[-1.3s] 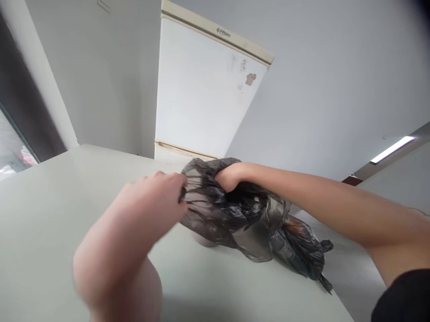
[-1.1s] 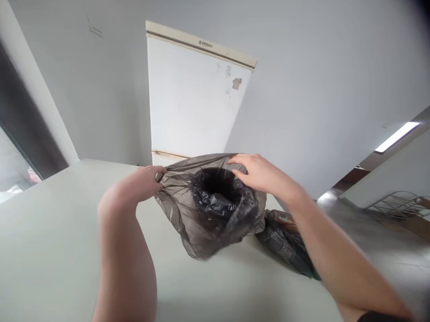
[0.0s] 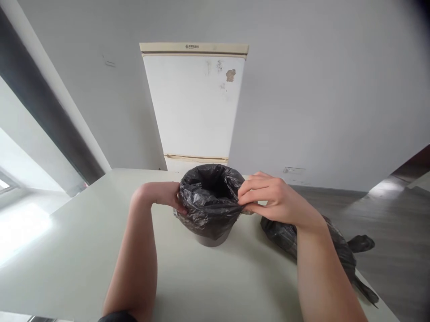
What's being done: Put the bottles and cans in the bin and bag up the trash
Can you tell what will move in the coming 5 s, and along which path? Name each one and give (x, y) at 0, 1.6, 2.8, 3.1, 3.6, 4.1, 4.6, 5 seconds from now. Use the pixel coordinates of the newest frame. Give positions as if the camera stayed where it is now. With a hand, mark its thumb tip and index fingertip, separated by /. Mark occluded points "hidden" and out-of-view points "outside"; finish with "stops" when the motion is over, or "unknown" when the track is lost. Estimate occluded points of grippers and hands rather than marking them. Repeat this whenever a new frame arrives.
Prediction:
small mauve bin: (212, 233) (212, 233) (245, 192) (265, 195) (268, 196) stops
black bin liner: (211, 197) (215, 201) (247, 170) (269, 172) (280, 174) stops
black plastic bag: (289, 238) (289, 238) (289, 238) (289, 238) (295, 238) (229, 217) (219, 203) (211, 206)
left hand: (186, 214)/(192, 201) (190, 159)/(199, 165) (199, 167)/(196, 168) (196, 165)/(193, 166) (227, 191)/(225, 194) (210, 225)/(215, 222) (201, 210)/(203, 210) (196, 207)/(200, 206)
right hand: (242, 203)/(241, 210) (239, 169)/(236, 165) (256, 176)/(253, 167) (280, 180)/(279, 161) (306, 254)/(310, 262) (217, 225)/(219, 229) (228, 219)/(226, 220) (223, 221)/(217, 217)

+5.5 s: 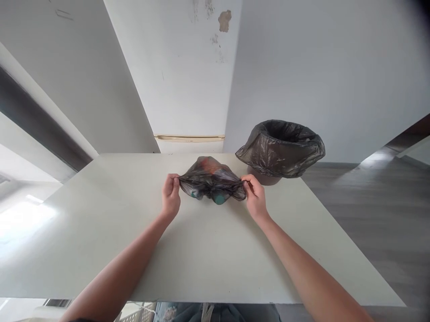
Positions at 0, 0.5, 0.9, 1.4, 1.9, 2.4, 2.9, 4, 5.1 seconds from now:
black plastic bag: (211, 181) (213, 183) (214, 182) (212, 183) (210, 194) (203, 188) (201, 189) (204, 194) hidden
clear bottle with teal cap: hidden hidden hidden hidden hidden hidden hidden (160, 162) (101, 176)
left hand: (179, 179)/(182, 183) (203, 197)/(208, 197) (187, 182)/(190, 186) (194, 188)/(195, 183) (191, 193)/(187, 191) (164, 177)/(168, 170) (150, 180)/(152, 175) (176, 181)/(165, 163) (111, 174)/(100, 173)
right hand: (244, 182)/(240, 185) (237, 185)/(235, 188) (244, 184)/(240, 182) (215, 207)/(208, 203) (239, 208)/(245, 215) (244, 193)/(231, 183) (230, 209)/(228, 194) (229, 199)/(222, 209) unknown

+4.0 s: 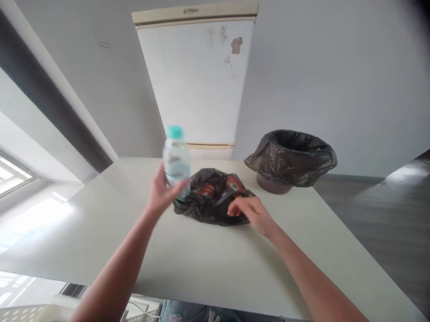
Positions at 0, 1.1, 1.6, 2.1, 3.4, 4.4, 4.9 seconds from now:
black plastic bag: (214, 197) hidden (207, 192) (205, 197) (203, 198) (222, 199) (216, 200)
clear bottle with teal cap: (177, 165) (122, 175) stops
clear bottle with teal cap: hidden hidden hidden (201, 195) (93, 207) stops
orange soda can: hidden hidden hidden hidden hidden (199, 211) (172, 193)
left hand: (189, 182)/(180, 166) (132, 174)/(123, 173) (171, 182)/(171, 186) (173, 183)/(176, 183) (90, 214)/(70, 207) (194, 215)/(193, 204) unknown

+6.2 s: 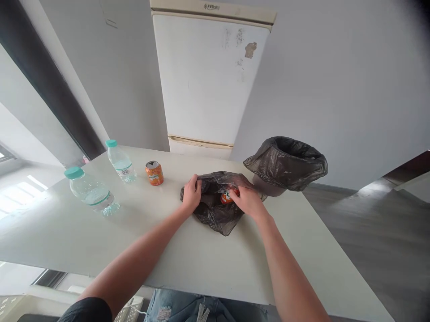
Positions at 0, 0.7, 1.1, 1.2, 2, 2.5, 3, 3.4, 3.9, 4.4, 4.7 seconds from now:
black plastic bag: (216, 201) (223, 212) (236, 214) (235, 212) (221, 218) (207, 225) (222, 195) (222, 192) (221, 192) (195, 200) (210, 205)
orange soda can: (228, 196) (263, 217) (144, 202) (135, 196) (141, 199) stops
left hand: (199, 180)/(201, 185) (206, 189)/(208, 188) (210, 193)/(212, 189) (209, 196)/(212, 190) (204, 191)/(212, 189) (207, 213)/(218, 201) (211, 201)/(217, 192) (188, 182)/(190, 187) (208, 197)/(208, 185) (231, 210)/(234, 196) (209, 194)/(212, 185)
right hand: (230, 190)/(229, 183) (261, 226)/(264, 190) (136, 209)/(139, 191) (130, 208)/(134, 189) (250, 214)/(244, 216) (240, 210)/(239, 210) (250, 198)/(244, 193) (252, 202)/(249, 205) (247, 203)/(246, 192) (230, 220)/(225, 202) (242, 230)/(240, 211)

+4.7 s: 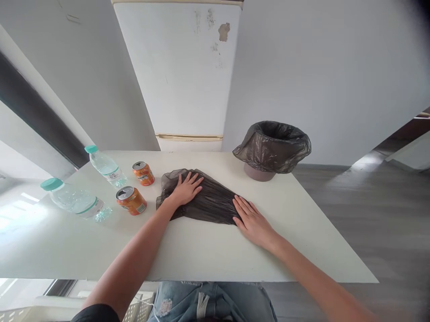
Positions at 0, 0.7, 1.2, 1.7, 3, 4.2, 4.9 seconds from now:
black plastic bag: (203, 198) (232, 220) (223, 226) (223, 207) (218, 192) (220, 190) (214, 196)
left hand: (201, 187)/(203, 178) (203, 186)/(207, 183) (203, 186)/(208, 183) (202, 183)/(206, 183) (219, 207)/(226, 190) (189, 177)/(191, 179) (200, 187)/(205, 187)
right hand: (235, 217)/(232, 199) (252, 277)/(264, 245) (248, 278)/(227, 275) (227, 190)/(231, 197) (229, 193)/(221, 181) (235, 201)/(226, 207) (234, 202)/(226, 202)

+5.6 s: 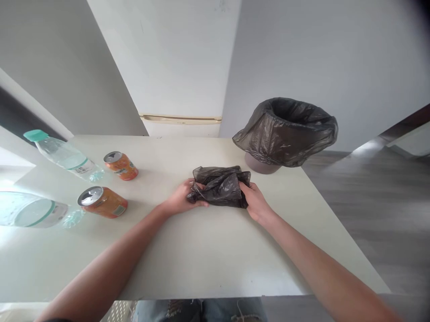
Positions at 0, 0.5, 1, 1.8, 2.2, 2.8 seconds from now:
left hand: (205, 203)/(203, 193) (199, 195)/(199, 183) (205, 187)/(209, 178) (215, 199)/(217, 179) (218, 205)/(219, 179) (210, 204)/(212, 186)
right hand: (235, 178)/(232, 184) (230, 181)/(233, 179) (232, 185)/(237, 177) (220, 191)/(219, 175) (220, 192)/(220, 175) (229, 196)/(225, 185)

